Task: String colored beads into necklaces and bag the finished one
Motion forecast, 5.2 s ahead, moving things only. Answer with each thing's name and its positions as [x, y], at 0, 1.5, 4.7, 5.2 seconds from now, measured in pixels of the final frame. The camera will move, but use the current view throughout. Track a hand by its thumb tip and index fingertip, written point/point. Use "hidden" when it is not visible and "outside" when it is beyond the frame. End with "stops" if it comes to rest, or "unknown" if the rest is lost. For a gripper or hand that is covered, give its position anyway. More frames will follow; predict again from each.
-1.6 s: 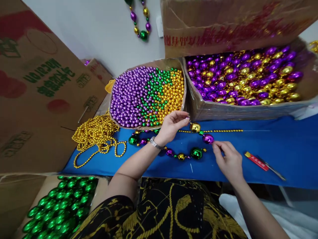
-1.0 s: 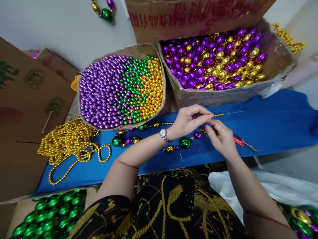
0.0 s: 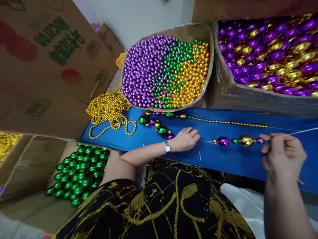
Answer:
multicolored bead necklace: [162, 131] [174, 128] stops
long beading needle: [296, 133] outside [259, 115] [190, 134]
left hand: [197, 143]/[200, 137] [202, 146]/[203, 136] [100, 150]/[94, 149] [163, 113]/[169, 110]
right hand: [282, 134]/[274, 137] [307, 134]/[299, 139] [246, 137]/[240, 136] [202, 152]/[198, 149]

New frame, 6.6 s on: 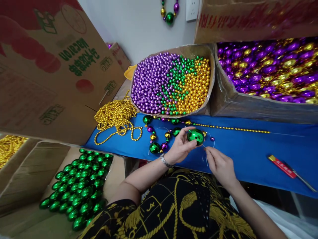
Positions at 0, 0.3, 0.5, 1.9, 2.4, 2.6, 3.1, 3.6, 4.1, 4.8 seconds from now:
long beading needle: [203, 145] [206, 131] [210, 132] [231, 147] [241, 129] [255, 118] [273, 123] [242, 125] [223, 130] [220, 132]
large green oval bead: [196, 137] [212, 141] [213, 141] [225, 146] [225, 147] [224, 145] [221, 146] stops
purple oval bead: hidden hidden hidden hidden hidden hidden hidden hidden [215, 112] [214, 119]
left hand: [198, 142]/[195, 129] [190, 115]/[191, 110] [189, 104]/[192, 104] [230, 137]/[228, 138] [248, 128]/[245, 129] [271, 109]/[266, 113] [252, 79]/[251, 80] [244, 83]/[249, 81] [214, 106]/[214, 108] [218, 120]/[211, 114]
right hand: [208, 153]/[204, 150] [218, 152]/[215, 152] [222, 152]/[219, 151] [235, 153]/[231, 152] [236, 140]/[230, 135] [242, 136]/[234, 136] [261, 137]/[250, 135] [248, 139]/[238, 136] [232, 147]/[226, 141] [228, 146]/[222, 141]

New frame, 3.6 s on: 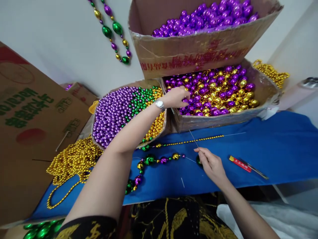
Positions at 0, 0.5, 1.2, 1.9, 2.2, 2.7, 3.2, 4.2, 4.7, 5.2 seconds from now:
multicolored bead necklace: [150, 161] [150, 161] [150, 161] [150, 161] [150, 161] [150, 161] [150, 161] [150, 161] [150, 161] [160, 160]
long beading needle: [194, 140] [180, 150] [177, 153] [176, 145] [175, 146] [176, 146] [176, 147] [184, 148] [211, 145] [221, 152]
purple oval bead: hidden [168, 136] [167, 144] [186, 152] [185, 152] [186, 152] [186, 153] [193, 153] [210, 150] hidden
left hand: [185, 107]/[187, 104] [165, 132]/[167, 133] [169, 145]/[166, 138] [141, 126]/[143, 124] [143, 130]/[144, 129] [149, 126]/[151, 124] [147, 125]/[150, 121] [176, 140]/[176, 136] [213, 144]/[212, 143] [216, 156]/[215, 157]
right hand: [200, 153]/[195, 151] [192, 163]/[187, 158] [188, 163]/[184, 160] [191, 161]/[188, 157] [190, 161]/[188, 158] [191, 161]/[187, 157] [191, 162]/[188, 158] [200, 162]/[196, 158] [207, 155]/[205, 156] [219, 152]/[217, 150]

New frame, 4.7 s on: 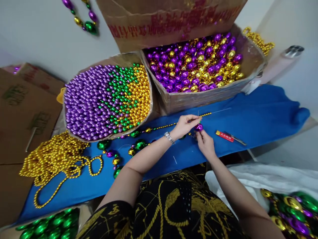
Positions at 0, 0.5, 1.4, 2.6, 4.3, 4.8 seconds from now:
multicolored bead necklace: [140, 145] [142, 144] [140, 144] [154, 150] [123, 192] [137, 186]
long beading needle: [200, 121] [210, 127] [259, 123] [278, 152] stops
large green oval bead: hidden hidden hidden [175, 142] [153, 166] [155, 146]
purple oval bead: [199, 127] hidden hidden [180, 143] [155, 153] [170, 157]
left hand: [202, 121]/[201, 120] [205, 132]/[204, 133] [203, 127]/[201, 130] [190, 117]/[186, 119] [197, 91]/[179, 107] [180, 126]/[172, 134]
right hand: [197, 133]/[195, 134] [208, 128]/[205, 127] [277, 110]/[280, 110] [208, 139]/[203, 135] unknown

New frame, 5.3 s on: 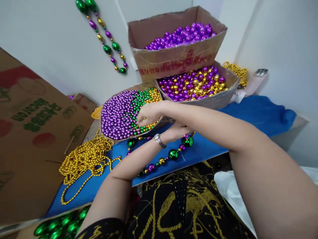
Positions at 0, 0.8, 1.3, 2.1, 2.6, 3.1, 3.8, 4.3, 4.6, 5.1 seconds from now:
multicolored bead necklace: [166, 153] [163, 145] [163, 146] [163, 146] [161, 144] [164, 144] [162, 143] stops
large green oval bead: [187, 141] [178, 139] [177, 148] [176, 146] [171, 144] [175, 137] [170, 135] [171, 135] [170, 133] [175, 137]
purple oval bead: [187, 136] [174, 133] [175, 141] [173, 141] [167, 136] hidden hidden hidden hidden hidden
left hand: [200, 126]/[194, 127] [183, 123]/[182, 121] [181, 130]/[180, 114] [181, 132]/[182, 115] [172, 127]/[172, 118] [172, 118]/[173, 117] [177, 120]/[180, 118] [178, 121]/[184, 118] [175, 121]/[180, 118] [160, 123]/[160, 129]
right hand: [141, 121]/[142, 121] [185, 128]/[184, 130] [159, 104]/[158, 110] [144, 110]/[150, 116] [154, 108]/[159, 111] [154, 119]/[150, 119] [181, 120]/[183, 124] [180, 119]/[177, 122] [177, 124]/[179, 129] [177, 128]/[179, 133]

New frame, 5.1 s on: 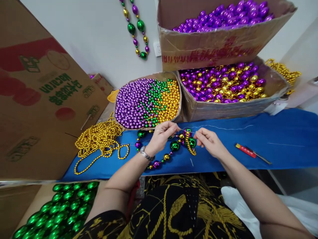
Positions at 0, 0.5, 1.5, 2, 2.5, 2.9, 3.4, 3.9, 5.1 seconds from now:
multicolored bead necklace: [173, 145] [175, 145] hidden hidden [194, 93] [183, 127] [190, 135] [192, 138] [194, 145]
large green oval bead: [191, 143] [195, 140] hidden hidden outside [184, 78] [193, 88] [194, 133] [201, 133]
purple oval bead: hidden [196, 133] hidden hidden hidden [201, 26] [197, 98] [195, 124] [195, 136]
small green bead: hidden hidden hidden hidden hidden [192, 58] [201, 104] [200, 117] hidden
left hand: [177, 125]/[176, 131] [181, 116]/[179, 123] unknown
right hand: [195, 133]/[195, 138] [224, 119]/[223, 128] unknown

